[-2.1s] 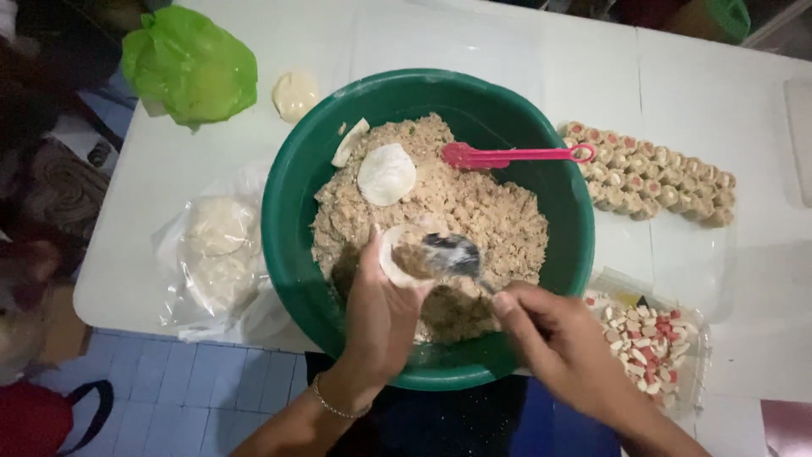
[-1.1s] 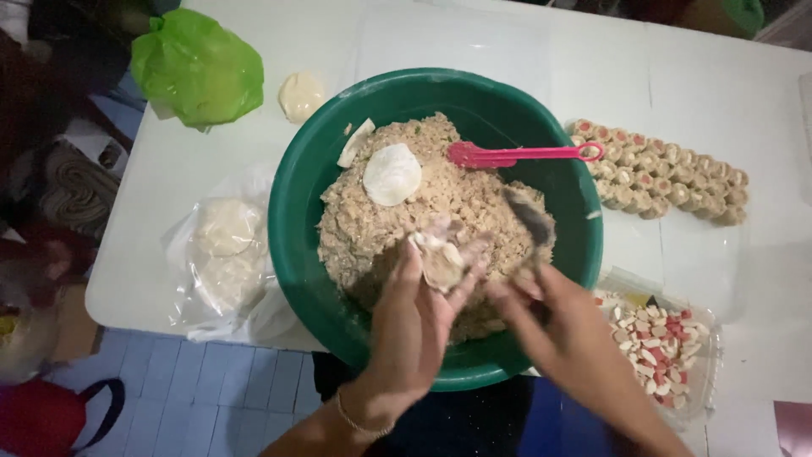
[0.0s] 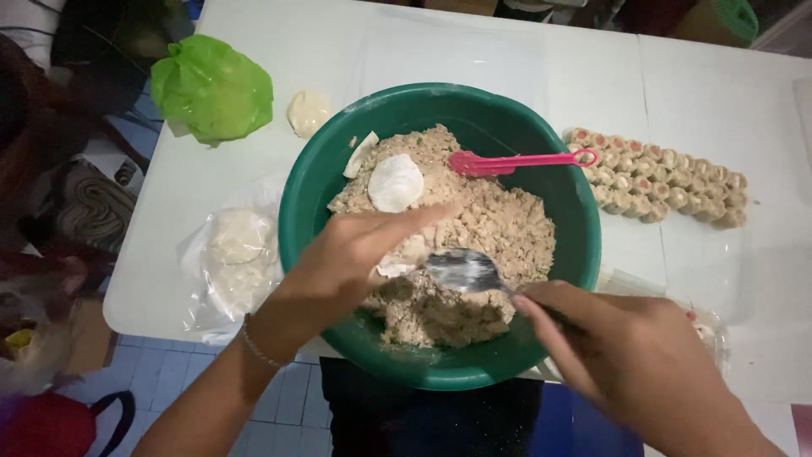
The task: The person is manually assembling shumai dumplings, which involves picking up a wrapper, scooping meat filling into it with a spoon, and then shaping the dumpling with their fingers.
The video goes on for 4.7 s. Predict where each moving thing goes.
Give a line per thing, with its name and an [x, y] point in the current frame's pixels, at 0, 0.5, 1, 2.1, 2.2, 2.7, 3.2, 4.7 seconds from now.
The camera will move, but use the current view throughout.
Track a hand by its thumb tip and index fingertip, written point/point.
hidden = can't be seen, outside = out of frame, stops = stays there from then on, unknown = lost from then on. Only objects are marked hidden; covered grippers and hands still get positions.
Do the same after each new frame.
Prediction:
metal spoon: [492, 282] [472, 267] [487, 258] [471, 269] [484, 265] [479, 271] [471, 271] [469, 266]
shumai dumpling (wrapper with filling): [400, 258] [411, 262] [418, 243] [415, 261] [424, 247] [412, 256] [414, 260] [419, 254]
left hand: [393, 240]/[443, 218] [424, 259]/[445, 244] [435, 270]/[446, 213] [455, 280]/[457, 245] [455, 280]/[456, 236] [438, 263]/[452, 237] [437, 280]/[453, 246] [437, 270]/[456, 248]
right hand: [528, 321]/[524, 303] [508, 315]/[500, 285] [516, 299]/[523, 289] [505, 310]/[510, 295] [512, 305]/[523, 301] [509, 304]/[525, 305] [508, 303]/[512, 293] [492, 292]/[509, 299]

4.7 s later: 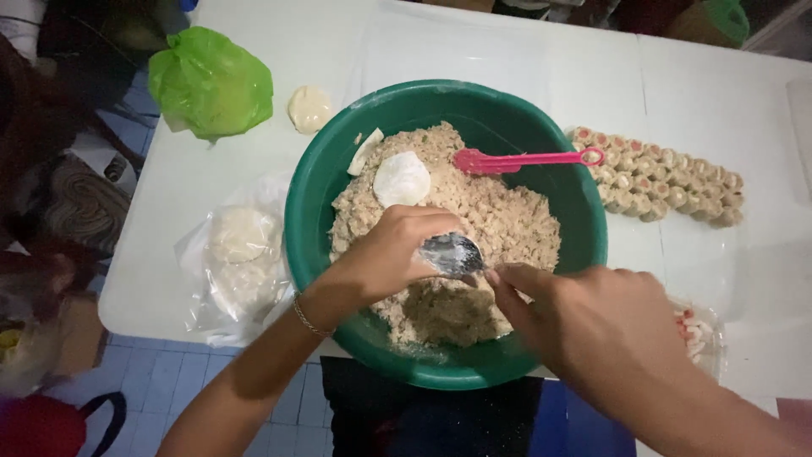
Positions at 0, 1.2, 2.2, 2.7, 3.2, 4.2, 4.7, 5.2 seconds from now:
metal spoon: [476, 265] hidden [464, 293] [464, 293] [464, 293] [464, 293] [464, 293] [457, 292]
shumai dumpling (wrapper with filling): [429, 254] [472, 277] [598, 297] [692, 217] [680, 214] stops
left hand: [447, 270]/[467, 248] [437, 290]/[463, 216] [382, 259]/[411, 258] [300, 287]/[334, 266] [283, 283]/[317, 266] [389, 261]/[393, 254] [410, 191]/[408, 177] [398, 163]/[393, 169]
right hand: [505, 292]/[521, 298] [468, 308]/[474, 261] [595, 306]/[588, 277] [688, 224]/[690, 213] [673, 223]/[684, 208] [686, 222]/[703, 213] [527, 268]/[540, 250] [506, 252]/[532, 250]

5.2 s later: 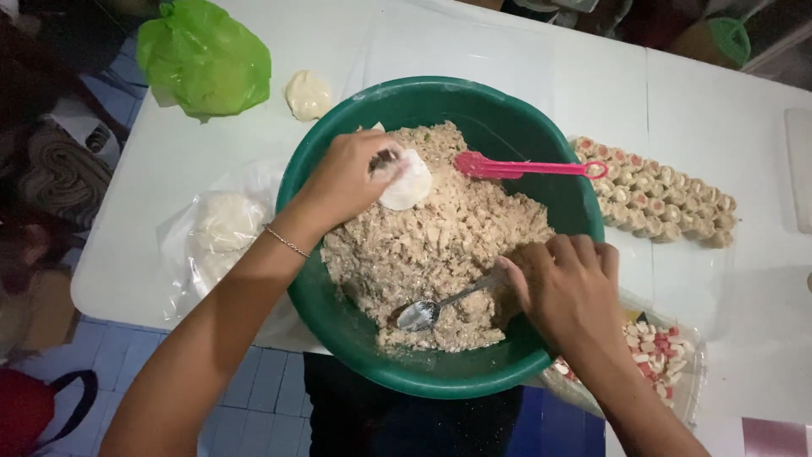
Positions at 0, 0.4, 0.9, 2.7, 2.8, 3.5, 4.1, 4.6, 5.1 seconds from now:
metal spoon: [452, 300] [445, 309] [429, 312] [429, 354] [430, 344] [447, 356] [429, 357] [487, 277] [491, 300]
shumai dumpling (round white wrapper): [403, 178] [402, 180] [345, 119] [373, 142] [369, 139] [372, 141] [371, 139] [406, 186] [454, 284]
left hand: [404, 165]/[398, 170] [397, 167]/[394, 173] [340, 103]/[343, 102] [361, 128]/[366, 109] [361, 126]/[365, 108] [360, 119]/[371, 114] [363, 120]/[366, 104] [399, 175]/[407, 171] [430, 261]/[474, 259]
right hand: [506, 265]/[531, 264] [475, 282]/[486, 281] [481, 321]/[459, 314] [446, 354]/[442, 375] [448, 341]/[441, 366] [461, 357]/[474, 381] [444, 370]/[456, 381] [524, 283]/[515, 326] [507, 307]/[532, 335]

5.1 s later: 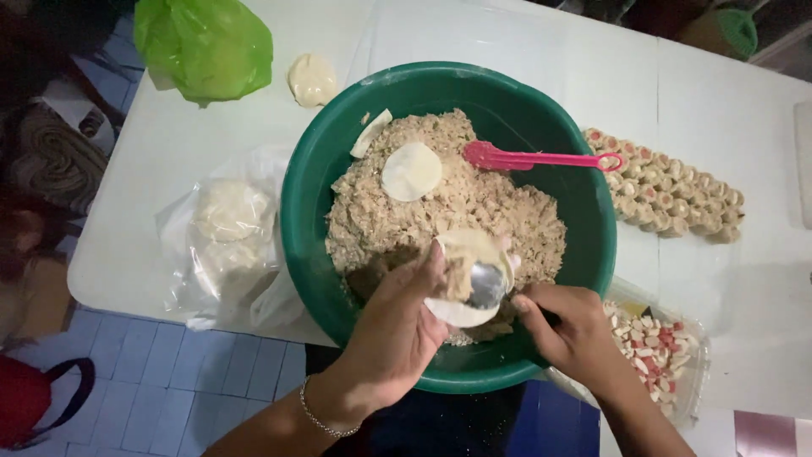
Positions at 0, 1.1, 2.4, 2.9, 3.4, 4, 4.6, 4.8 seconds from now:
metal spoon: [500, 292] [493, 302] [549, 247] [570, 289] [520, 296] [497, 288] [491, 221] [534, 244]
shumai dumpling (round white wrapper): [467, 277] [434, 250] [487, 337] [457, 239] [446, 258] [443, 258] [387, 229] [387, 228]
left hand: [442, 253]/[486, 251] [407, 252]/[437, 258] [556, 370]/[524, 282] [467, 265]/[496, 214] [466, 273]/[487, 246] [450, 256]/[470, 256] [412, 254]/[408, 220] [426, 261]/[415, 220]
right hand: [517, 300]/[542, 329] [519, 341]/[522, 332] [515, 339]/[538, 324] [590, 315]/[582, 360] [553, 323]/[561, 339] [522, 323]/[519, 312] [527, 261]/[518, 242] [579, 311]/[559, 270]

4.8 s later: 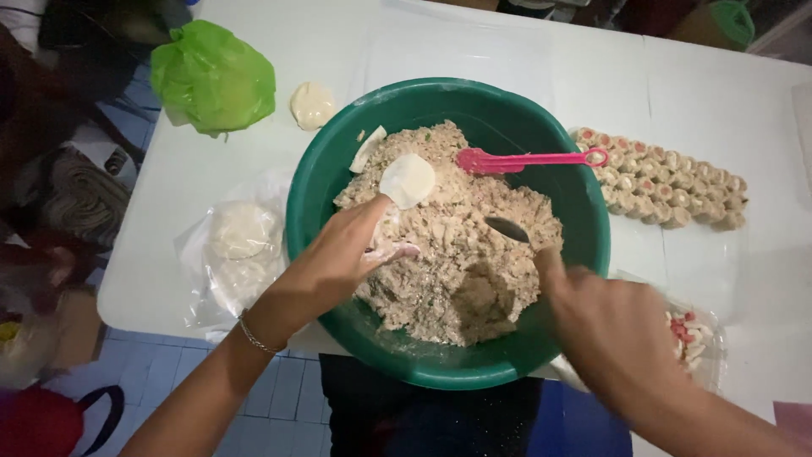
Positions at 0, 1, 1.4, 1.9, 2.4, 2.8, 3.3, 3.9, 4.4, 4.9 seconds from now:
metal spoon: [527, 241] [484, 279] [490, 269] [487, 271] [474, 273] [481, 277] [479, 266] [483, 277] [473, 276] [503, 256]
shumai dumpling (round white wrapper): [383, 235] [423, 262] [426, 255] [423, 253] [417, 260] [421, 261] [424, 255] [419, 261] [423, 263] [432, 246]
left hand: [421, 263]/[409, 225] [436, 281]/[459, 239] [451, 273]/[454, 230] [437, 270]/[456, 230] [445, 258]/[448, 256] [452, 268]/[449, 259] [449, 261]/[452, 254] [437, 268]/[451, 256] [446, 270]/[457, 255] [452, 273]/[453, 212]
right hand: [575, 303]/[551, 264] [521, 316]/[521, 304] [526, 308]/[530, 292] [516, 306]/[536, 309] [502, 296]/[525, 300] [515, 300]/[538, 306] [508, 296]/[529, 295] [512, 302]/[533, 307] [503, 303]/[517, 298] [528, 289]/[546, 293]

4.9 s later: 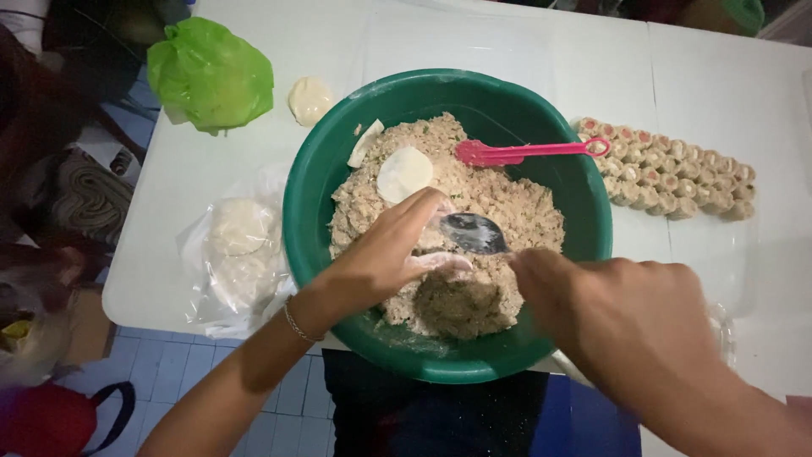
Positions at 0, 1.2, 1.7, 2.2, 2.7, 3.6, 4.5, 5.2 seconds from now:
metal spoon: [501, 248] [500, 254] [479, 268] [485, 266] [510, 276] [478, 267] hidden [509, 261]
shumai dumpling (round white wrapper): [430, 239] [430, 237] [423, 255] [428, 254] [410, 238] [420, 252] [428, 249] [457, 322]
left hand: [450, 266]/[451, 205] [441, 257]/[455, 220] [438, 255]/[460, 233] [451, 268]/[462, 242] [442, 267]/[431, 213] [455, 276]/[443, 261] [426, 237]/[454, 235] [436, 243]/[477, 251]
right hand: [526, 280]/[545, 285] [522, 279]/[546, 294] [506, 286]/[532, 302] [513, 287]/[537, 301] [539, 303]/[558, 305] [513, 299]/[529, 286] [453, 303]/[468, 243] [463, 331]/[448, 299]

